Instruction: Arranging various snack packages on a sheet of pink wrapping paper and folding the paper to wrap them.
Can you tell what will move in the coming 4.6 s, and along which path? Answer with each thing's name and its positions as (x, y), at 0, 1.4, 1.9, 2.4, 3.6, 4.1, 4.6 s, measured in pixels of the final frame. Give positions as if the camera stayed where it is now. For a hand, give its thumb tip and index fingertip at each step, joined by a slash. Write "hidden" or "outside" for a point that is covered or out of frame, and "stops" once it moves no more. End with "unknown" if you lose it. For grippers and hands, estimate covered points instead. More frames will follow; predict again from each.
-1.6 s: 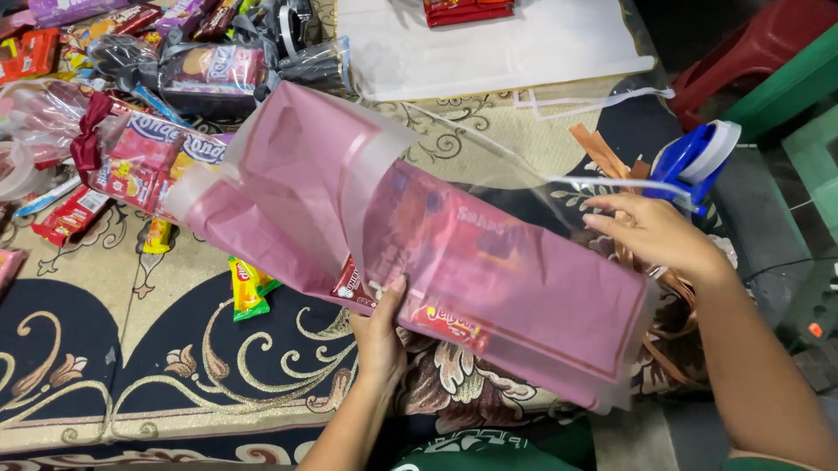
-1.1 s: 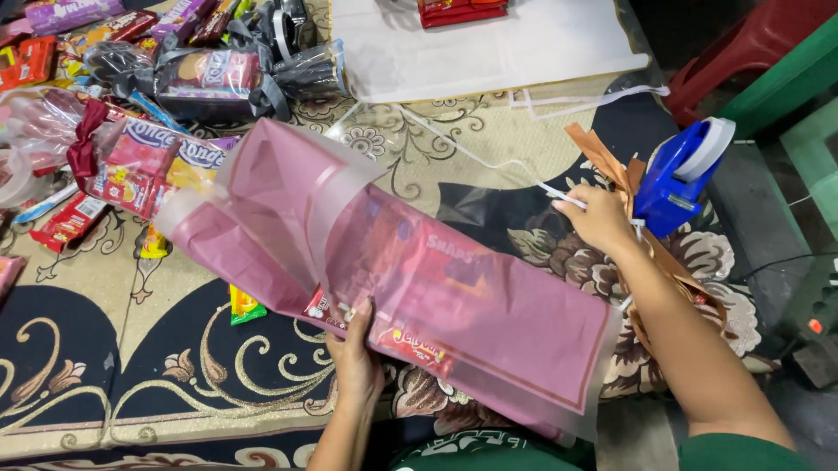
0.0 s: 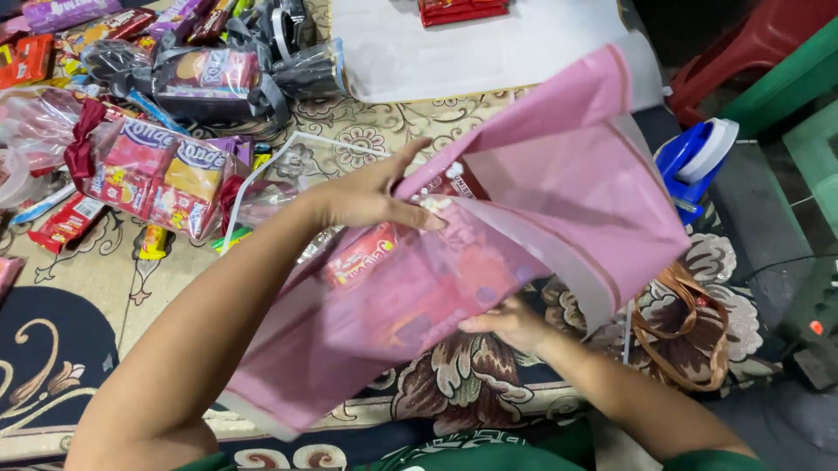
pink wrapping paper: (452, 242) (450, 245) (450, 249) (470, 263) (460, 317) stops
bundle of four snack packs: (426, 255) (460, 247) (462, 247) (461, 238) (460, 249) stops
left hand: (437, 232)/(428, 141) (471, 209)/(469, 198) (476, 213)/(476, 180) (412, 299)/(404, 307) (420, 323)/(390, 236) (421, 311)/(390, 236) (422, 304)/(388, 233)
right hand: (457, 326)/(446, 293) (570, 278)/(611, 267) (636, 269)/(652, 266) (674, 315)/(670, 302) (558, 324)/(565, 265) (503, 305)/(515, 252) (500, 307)/(516, 251)

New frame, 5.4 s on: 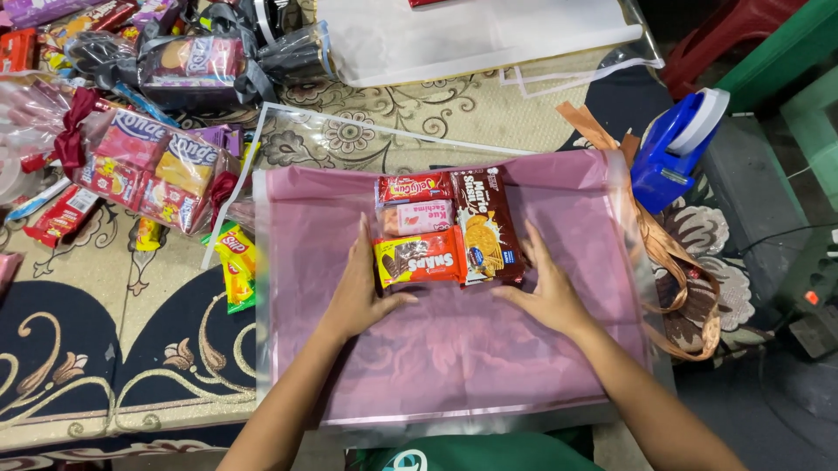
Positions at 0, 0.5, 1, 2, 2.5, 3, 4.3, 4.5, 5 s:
pink wrapping paper: (452, 294) (453, 298) (450, 294) (447, 268) (444, 264) (442, 264) (442, 244) stops
left hand: (419, 305)/(361, 220) (418, 441)/(420, 373) (339, 418)/(360, 394) (277, 324)/(269, 344) (279, 302)/(252, 299) (465, 357)/(473, 317) (365, 299)/(359, 300) (359, 289)/(354, 290) (361, 297)/(350, 272)
right hand: (490, 293)/(529, 220) (550, 443)/(530, 358) (601, 398)/(580, 371) (640, 308)/(649, 325) (636, 287)/(651, 311) (633, 285)/(654, 277) (543, 286)/(540, 289) (545, 282)/(544, 286) (543, 282)/(552, 270)

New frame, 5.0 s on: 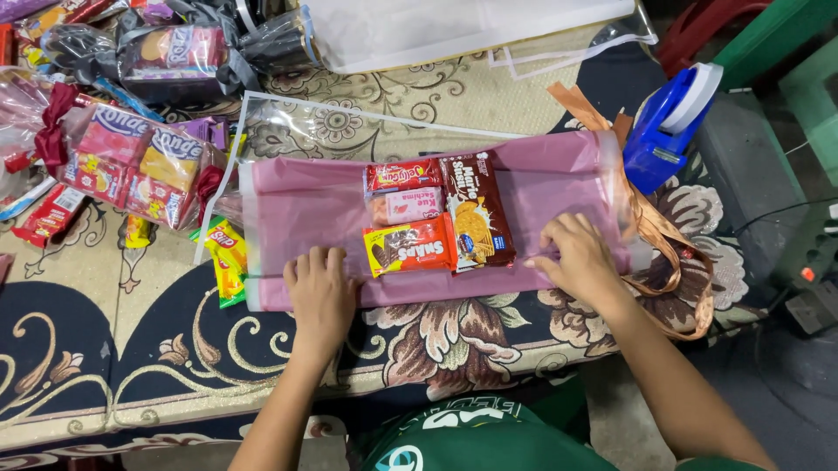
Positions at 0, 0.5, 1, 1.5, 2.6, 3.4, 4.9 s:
left hand: (353, 285)/(340, 260) (472, 301)/(479, 291) (482, 298)/(478, 284) (477, 285)/(481, 276) (488, 260)/(483, 258) (487, 274)/(477, 275) (487, 258)/(485, 255)
right hand: (535, 263)/(544, 250) (528, 272)/(524, 266) (516, 291)/(519, 271) (512, 280)/(515, 265) (510, 259)/(521, 250) (505, 273)/(509, 265) (508, 259)/(502, 246)

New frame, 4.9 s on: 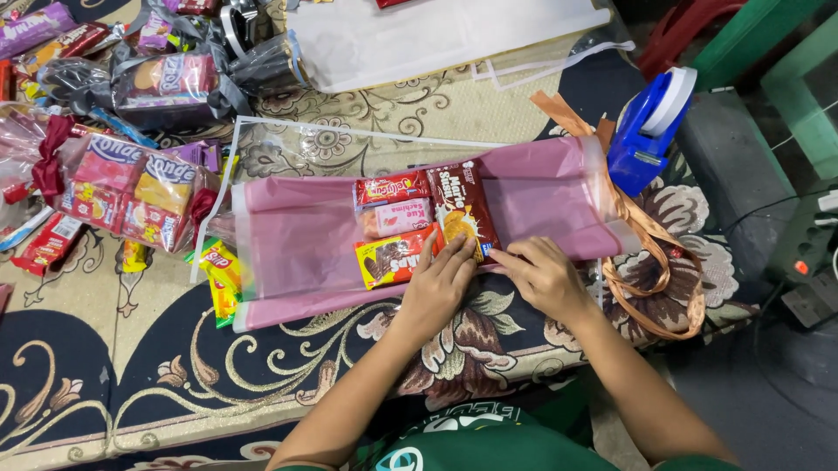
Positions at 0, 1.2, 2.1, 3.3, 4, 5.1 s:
right hand: (498, 266)/(490, 253) (542, 254)/(538, 242) (658, 143)/(656, 153) (631, 177)/(635, 178) (627, 173)/(633, 178) (495, 277)/(490, 265)

